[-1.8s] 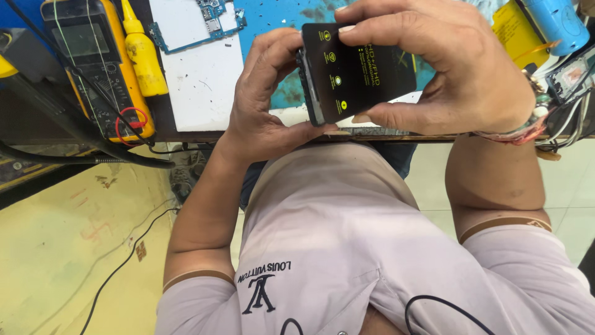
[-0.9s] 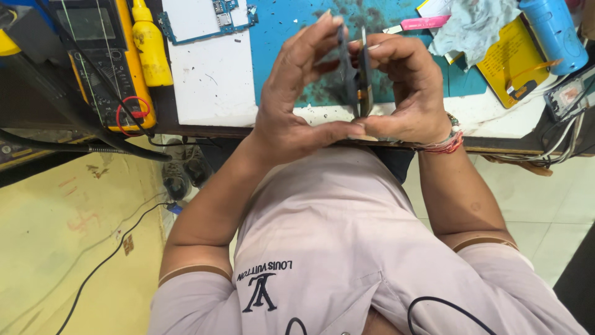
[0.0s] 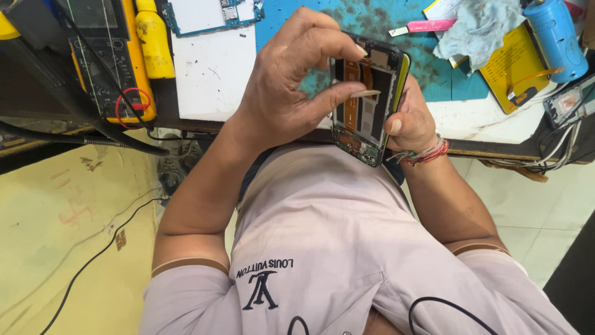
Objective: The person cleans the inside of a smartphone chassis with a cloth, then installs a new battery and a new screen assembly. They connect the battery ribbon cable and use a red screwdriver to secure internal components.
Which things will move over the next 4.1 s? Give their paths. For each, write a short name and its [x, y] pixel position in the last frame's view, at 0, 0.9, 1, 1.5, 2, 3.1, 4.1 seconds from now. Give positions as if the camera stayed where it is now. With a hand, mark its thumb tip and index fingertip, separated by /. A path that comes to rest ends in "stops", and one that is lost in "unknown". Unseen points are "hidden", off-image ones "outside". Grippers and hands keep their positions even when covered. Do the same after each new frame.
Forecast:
smartphone chassis with green circuit board: [364, 98] [359, 106] [360, 103] [361, 96] [363, 91] [331, 85] [329, 93]
black screen assembly with yellow lettering: [402, 84] [388, 95] [389, 93] [396, 80] [393, 83] [355, 90] [357, 95]
left hand: [363, 89]/[349, 56] [356, 89]/[341, 75] [353, 91]/[339, 78] [343, 92]/[347, 85] [342, 97]/[329, 92] [344, 141]/[332, 43] [343, 142]/[336, 52]
right hand: [390, 124]/[359, 64] [381, 131]/[347, 75] [380, 129]/[349, 72] [388, 119]/[357, 72] [385, 119]/[365, 57] [346, 141]/[358, 81] [346, 143]/[357, 85]

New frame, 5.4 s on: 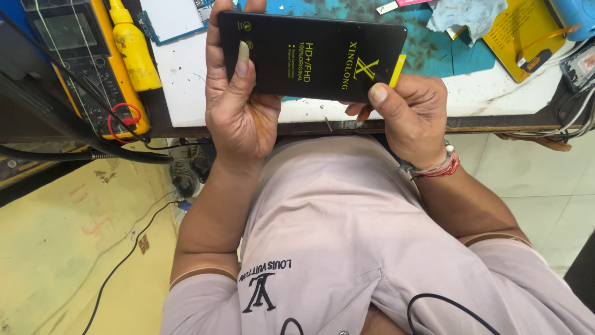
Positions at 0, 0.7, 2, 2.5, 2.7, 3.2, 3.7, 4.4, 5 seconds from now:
smartphone chassis with green circuit board: hidden [319, 58] [344, 84] [331, 64] [330, 61] [328, 60] [323, 58] [335, 57] [328, 59]
black screen assembly with yellow lettering: [314, 58] [319, 73] hidden hidden hidden hidden hidden hidden hidden
left hand: [246, 59]/[223, 6] [263, 86]/[259, 71] [326, 93]/[335, 75] [315, 79]/[324, 64] [315, 79]/[323, 62] [315, 76]/[321, 61] [305, 71]/[316, 58] [314, 80]/[324, 67] [315, 77]/[323, 67]
right hand: [378, 91]/[360, 100] [385, 76]/[376, 52] [378, 58]/[362, 76] [347, 76]/[364, 40] [339, 81]/[360, 42] [343, 90]/[374, 72] [339, 86]/[383, 29] [336, 85]/[341, 61] [325, 84]/[337, 65]

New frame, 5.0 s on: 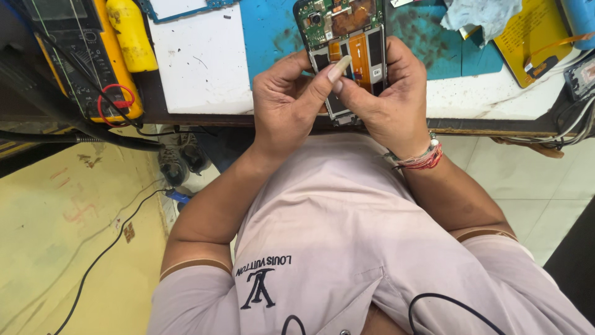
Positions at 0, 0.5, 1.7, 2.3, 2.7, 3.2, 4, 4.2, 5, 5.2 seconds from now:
smartphone chassis with green circuit board: [344, 54] [342, 56] [360, 68] [365, 68] [361, 66] [354, 67] [357, 87] [359, 91] [366, 80] [366, 79]
left hand: [331, 72]/[339, 62] [323, 66]/[333, 53] [346, 77]/[341, 83] [353, 82]/[351, 72] [352, 79]/[350, 72] [350, 88]/[350, 72] [352, 87]/[355, 86] [353, 88]/[353, 93] [350, 78]/[360, 76] [352, 79]/[359, 77]
right hand: [338, 79]/[352, 60] [334, 83]/[346, 58] [362, 54]/[381, 18] [363, 56]/[387, 13] [371, 46]/[379, 5] [355, 48]/[376, 11] [379, 59]/[379, 41] [379, 61]/[378, 46] [391, 47]/[392, 30] [385, 54]/[390, 29]

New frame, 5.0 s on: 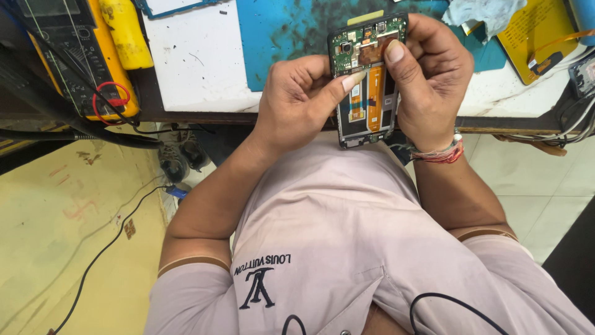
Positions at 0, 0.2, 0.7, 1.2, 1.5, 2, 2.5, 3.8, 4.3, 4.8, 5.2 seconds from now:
smartphone chassis with green circuit board: [365, 81] [366, 80] [355, 87] [366, 106] [371, 137] [372, 154] [378, 153] [296, 73] [309, 82] [307, 85] [268, 98]
left hand: [349, 79]/[359, 76] [351, 80]/[358, 78] [347, 72]/[356, 66] [340, 126]/[311, 44] [335, 125]/[332, 114] [335, 138]/[341, 132] [332, 145]/[337, 146] [224, 71]/[314, 23] [249, 69]/[330, 34] [243, 69]/[329, 34] [198, 95]/[279, 47]
right hand: [391, 47]/[392, 29] [385, 54]/[390, 29] [377, 61]/[379, 36] [377, 72]/[356, 72] [367, 103]/[345, 104] [359, 119]/[340, 128] [356, 122]/[336, 135] outside [446, 5]/outside outside outside

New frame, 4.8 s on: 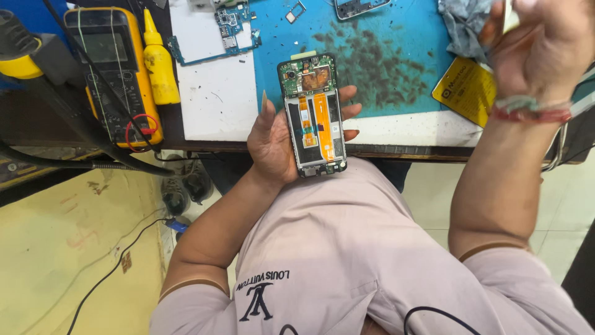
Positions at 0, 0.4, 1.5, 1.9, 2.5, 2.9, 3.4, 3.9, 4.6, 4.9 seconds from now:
smartphone chassis with green circuit board: [312, 115] [279, 125] [312, 108] [309, 103] [313, 101] [315, 98] [317, 97] [312, 95] [314, 102] [316, 106]
white battery with yellow edges: [509, 14] [522, 27] hidden hidden hidden [358, 103] [325, 117] [321, 115] [323, 121] [324, 124]
left hand: [261, 101]/[330, 76] [223, 120]/[289, 85] [259, 96]/[330, 67] [259, 92]/[327, 62] [256, 82]/[330, 65] [265, 82]/[321, 74] [261, 85]/[332, 67] [274, 88]/[328, 66] [321, 103]/[332, 75] [316, 97]/[334, 80]
right hand: [536, 6]/[520, 12] outside unknown

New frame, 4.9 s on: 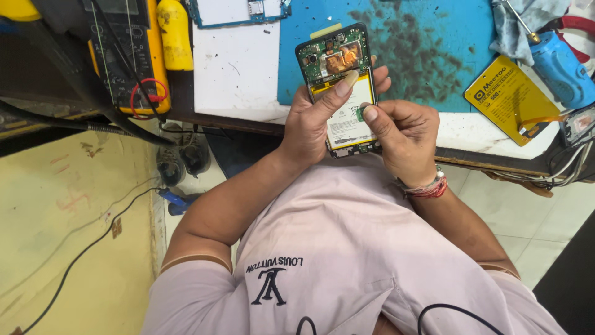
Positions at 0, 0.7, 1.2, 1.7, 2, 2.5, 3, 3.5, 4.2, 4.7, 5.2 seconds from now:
smartphone chassis with green circuit board: [339, 90] [359, 92] [357, 91] [329, 90] [211, 55] [287, 83] [228, 89] [325, 68] [356, 64] [367, 66] [370, 65]
white battery with yellow edges: [345, 112] [359, 115] [362, 115] [338, 115] [237, 76] [301, 104] [247, 108] [340, 87] [371, 68] [382, 67] [382, 67]
left hand: [343, 81]/[364, 64] [364, 111]/[378, 98] [367, 108]/[379, 100] [335, 107]/[346, 74] [226, 69]/[220, 19] [287, 75]/[298, 46] [216, 87]/[234, 44] [318, 69]/[333, 35] [295, 89]/[294, 70] [332, 95]/[313, 52] [332, 93]/[315, 56]
right hand: [370, 111]/[363, 113] [379, 74]/[384, 57] [387, 71]/[383, 54] [396, 75]/[409, 56] [490, 61]/[511, 46] unknown

